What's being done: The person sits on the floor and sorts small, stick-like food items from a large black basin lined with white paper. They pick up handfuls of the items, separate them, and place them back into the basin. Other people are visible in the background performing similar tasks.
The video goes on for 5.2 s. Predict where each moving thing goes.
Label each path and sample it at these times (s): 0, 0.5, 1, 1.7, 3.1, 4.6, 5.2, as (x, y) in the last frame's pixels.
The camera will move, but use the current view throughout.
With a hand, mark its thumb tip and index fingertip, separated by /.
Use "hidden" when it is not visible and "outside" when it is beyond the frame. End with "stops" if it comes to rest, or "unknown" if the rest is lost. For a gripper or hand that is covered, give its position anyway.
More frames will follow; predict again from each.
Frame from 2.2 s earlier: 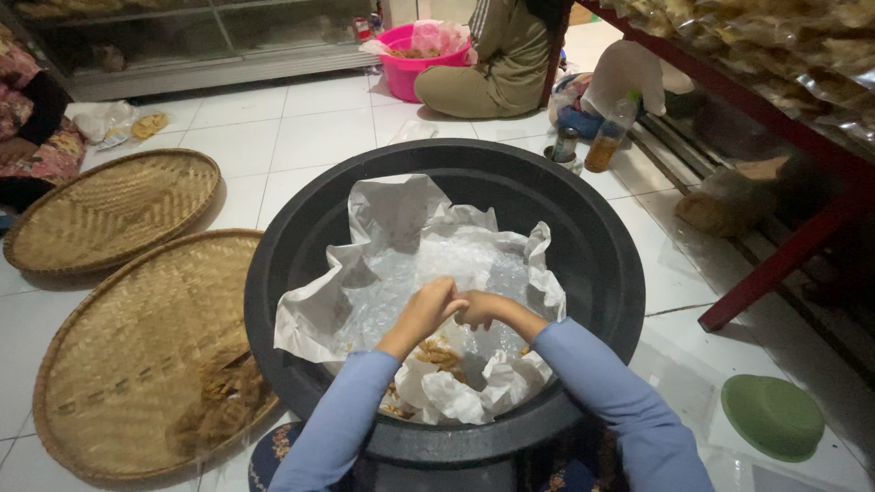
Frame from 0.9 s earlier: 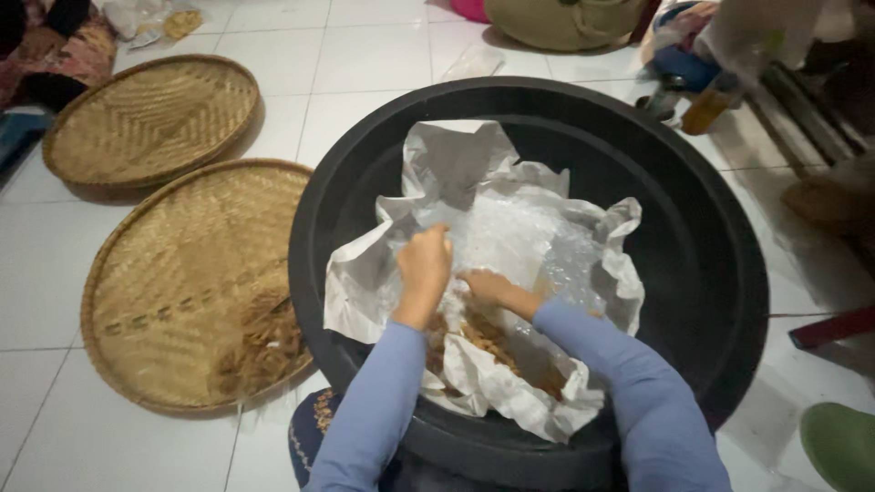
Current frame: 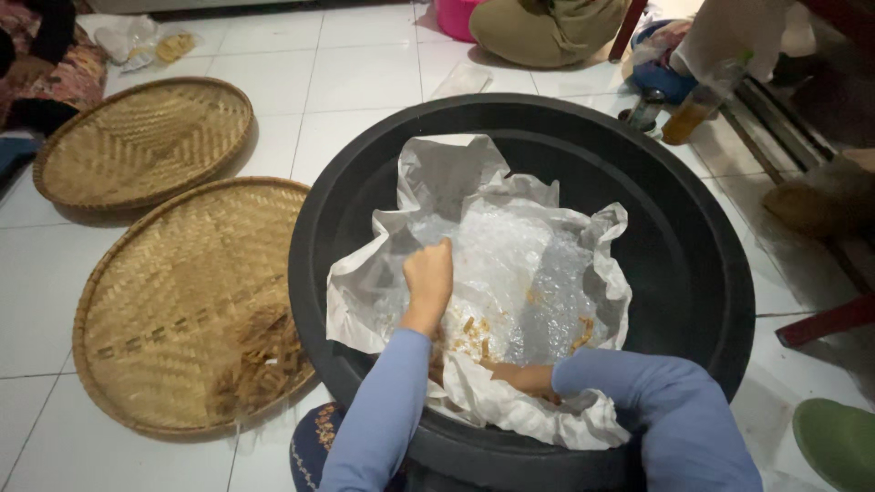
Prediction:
clear plastic snack bag: (455, 294) (461, 301) (485, 322) (492, 311) (475, 324) stops
handful of fried snack sticks: hidden (495, 313) (513, 259) hidden hidden hidden hidden
left hand: (441, 250)/(445, 249) (457, 260)/(459, 255) (484, 275)/(491, 277) (485, 271)/(492, 266) (469, 294)/(472, 281) (474, 307)/(463, 272) (471, 307)/(474, 289)
right hand: (488, 397)/(476, 383) (497, 330)/(491, 326) (498, 272)/(497, 264) (524, 250)/(521, 240) (517, 402)/(515, 394) (504, 319)/(501, 314) (493, 296)/(470, 277)

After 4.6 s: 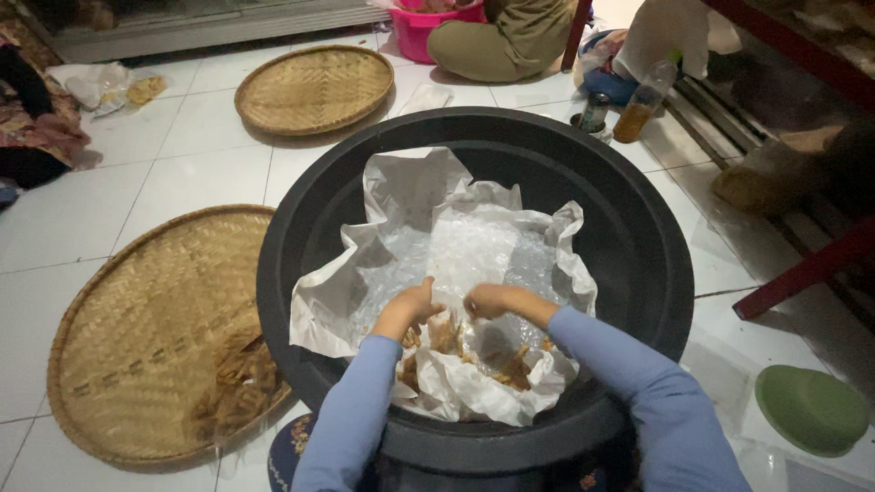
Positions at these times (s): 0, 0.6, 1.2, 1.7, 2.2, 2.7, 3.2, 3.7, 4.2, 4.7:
left hand: (442, 308)/(429, 278) (439, 310)/(442, 293) (425, 276)/(418, 268) (433, 286)/(426, 276) (426, 291)/(423, 281) (439, 294)/(424, 280) (432, 296)/(433, 291) (447, 301)/(431, 299) (434, 304)/(438, 300) (438, 309)/(441, 304)
right hand: (474, 319)/(472, 315) (456, 296)/(434, 280) (449, 334)/(438, 314) (446, 397)/(431, 384) (457, 342)/(446, 329) (445, 295)/(433, 277) (486, 331)/(478, 318) (488, 390)/(485, 390) (487, 364)/(475, 364) (459, 280)/(448, 271)

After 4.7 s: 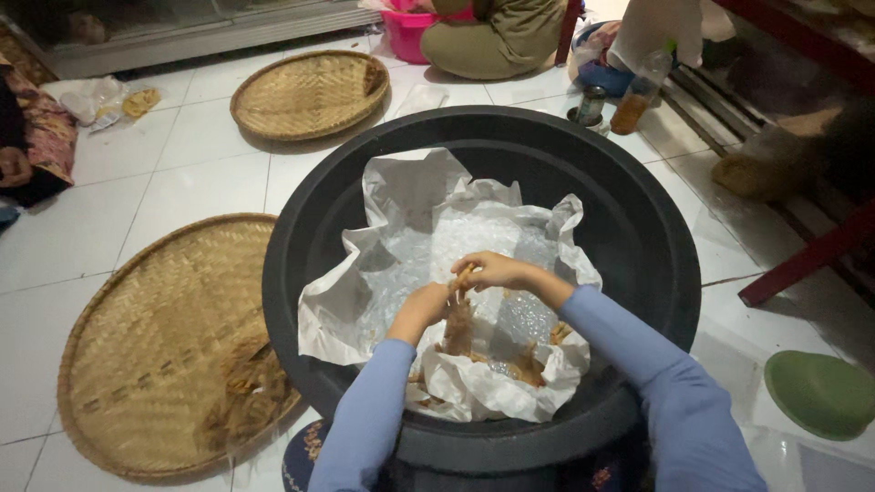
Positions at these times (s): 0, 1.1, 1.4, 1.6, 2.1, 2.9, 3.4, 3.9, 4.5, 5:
clear plastic snack bag: (458, 324) (450, 295) (448, 328) (448, 331) (447, 332) (450, 325) (274, 286) (217, 424) (213, 437) (213, 437)
round woven bamboo tray: (186, 348) (186, 348) (186, 348) (186, 348) (186, 348) (186, 348) (186, 348) (186, 348) (180, 347) (175, 375)
left hand: (445, 311)/(448, 306) (433, 276)/(433, 278) (436, 295)/(436, 295) (438, 302)/(439, 301) (437, 303)/(440, 304) (431, 295)/(433, 292) (213, 272)/(212, 273) (165, 401)/(174, 410) (222, 471)/(202, 447) (269, 461)/(249, 437)
right hand: (466, 281)/(454, 272) (516, 307)/(503, 295) (516, 347)/(515, 335) (508, 397)/(506, 389) (485, 327)/(483, 324) (487, 275)/(476, 272) (512, 296)/(500, 287) (508, 307)/(496, 297) stops

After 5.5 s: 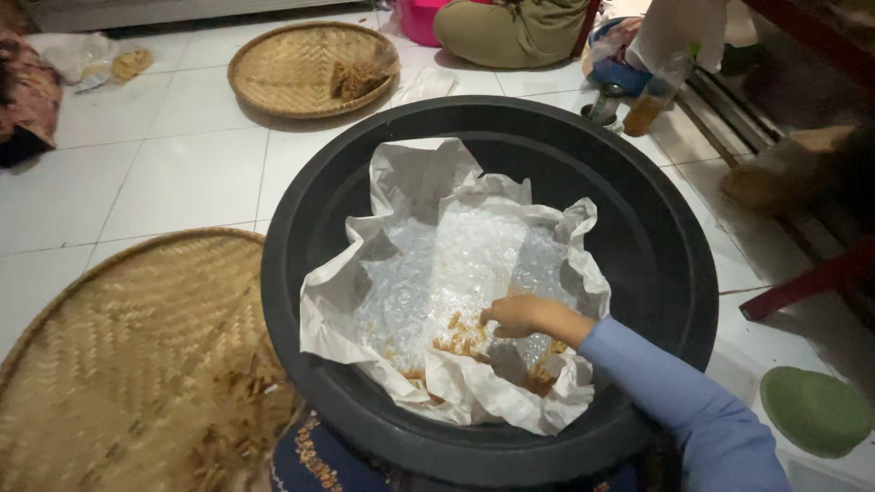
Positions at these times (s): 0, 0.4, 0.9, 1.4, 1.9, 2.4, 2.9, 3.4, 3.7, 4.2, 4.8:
round woven bamboo tray: (137, 376) (115, 256) (100, 196) stops
left hand: (259, 423)/(236, 405) (244, 328)/(232, 315) (309, 422)/(299, 408) outside/(404, 478) (399, 487)/(392, 467) (402, 484)/(387, 457) (410, 479)/(383, 453) (373, 476)/(358, 468) (386, 478)/(381, 464) (381, 471)/(363, 458) (227, 480)/(195, 460)
right hand: (499, 336)/(483, 325) (502, 338)/(486, 326) (507, 304)/(493, 289) (530, 296)/(520, 282) (521, 303)/(510, 288) (515, 314)/(503, 298) (512, 312)/(500, 297) stops

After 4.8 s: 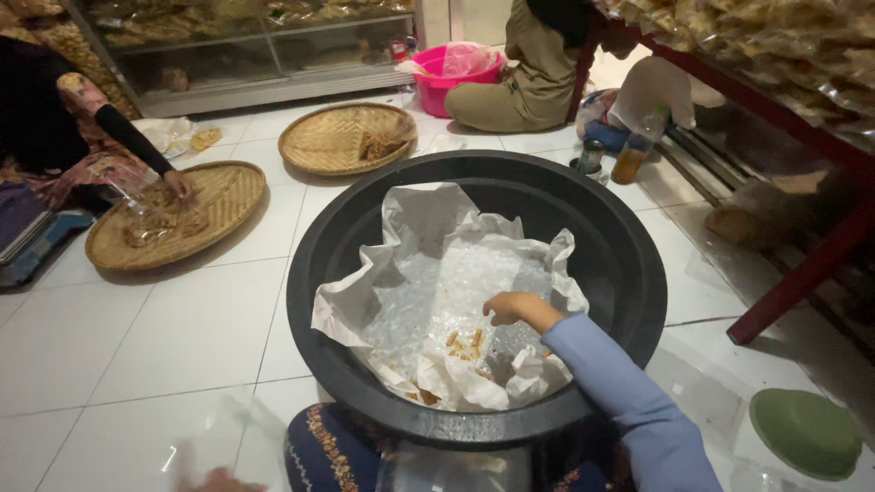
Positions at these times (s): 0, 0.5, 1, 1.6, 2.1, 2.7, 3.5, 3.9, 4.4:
clear plastic snack bag: (212, 435) (239, 298) (413, 294) (421, 308) (420, 311) (422, 315) (421, 308) (421, 311) (435, 319)
left hand: (246, 438)/(224, 418) (233, 340)/(230, 314) (408, 267)/(420, 257) (413, 279)/(427, 269) (411, 279)/(424, 271) (411, 285)/(425, 277) (409, 283)/(421, 274) (416, 290)/(426, 274) (434, 294)/(440, 294)
right hand: (493, 326)/(484, 314) (493, 328)/(485, 317) (502, 342)/(492, 336) (487, 404)/(486, 398) (477, 361)/(488, 362) (476, 389)/(474, 397) (444, 355)/(437, 349) (444, 281)/(435, 277) (442, 284)/(437, 278)

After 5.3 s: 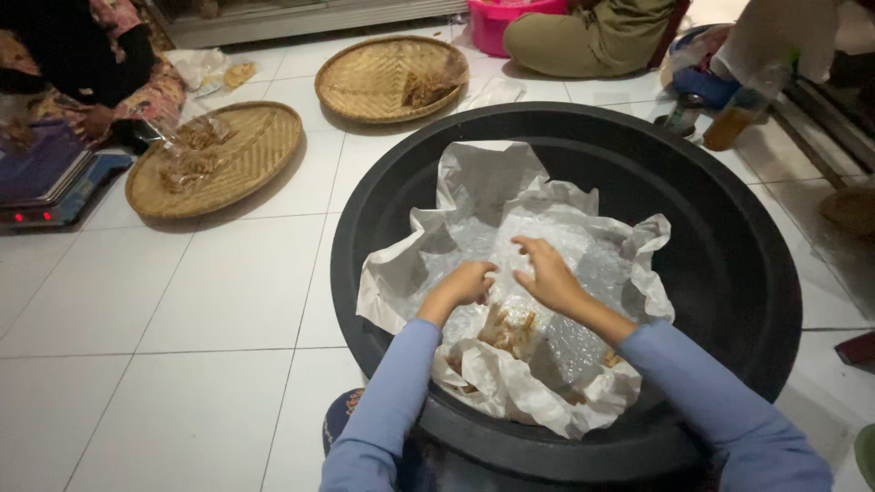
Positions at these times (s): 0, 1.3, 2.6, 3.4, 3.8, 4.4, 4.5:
clear plastic snack bag: (495, 307) (478, 305) (476, 308) (475, 308) (485, 315) (500, 332) (499, 332)
left hand: (489, 282)/(497, 271) (478, 276)/(480, 271) (472, 282)/(483, 272) (473, 283)/(480, 278) (488, 281)/(493, 273) (502, 300)/(510, 294) (499, 302)/(508, 296)
right hand: (516, 275)/(513, 242) (486, 375)/(472, 359) (502, 374)/(486, 360) (498, 360)/(477, 347) (510, 318)/(506, 307) (523, 328)/(521, 314) (522, 334)/(515, 315)

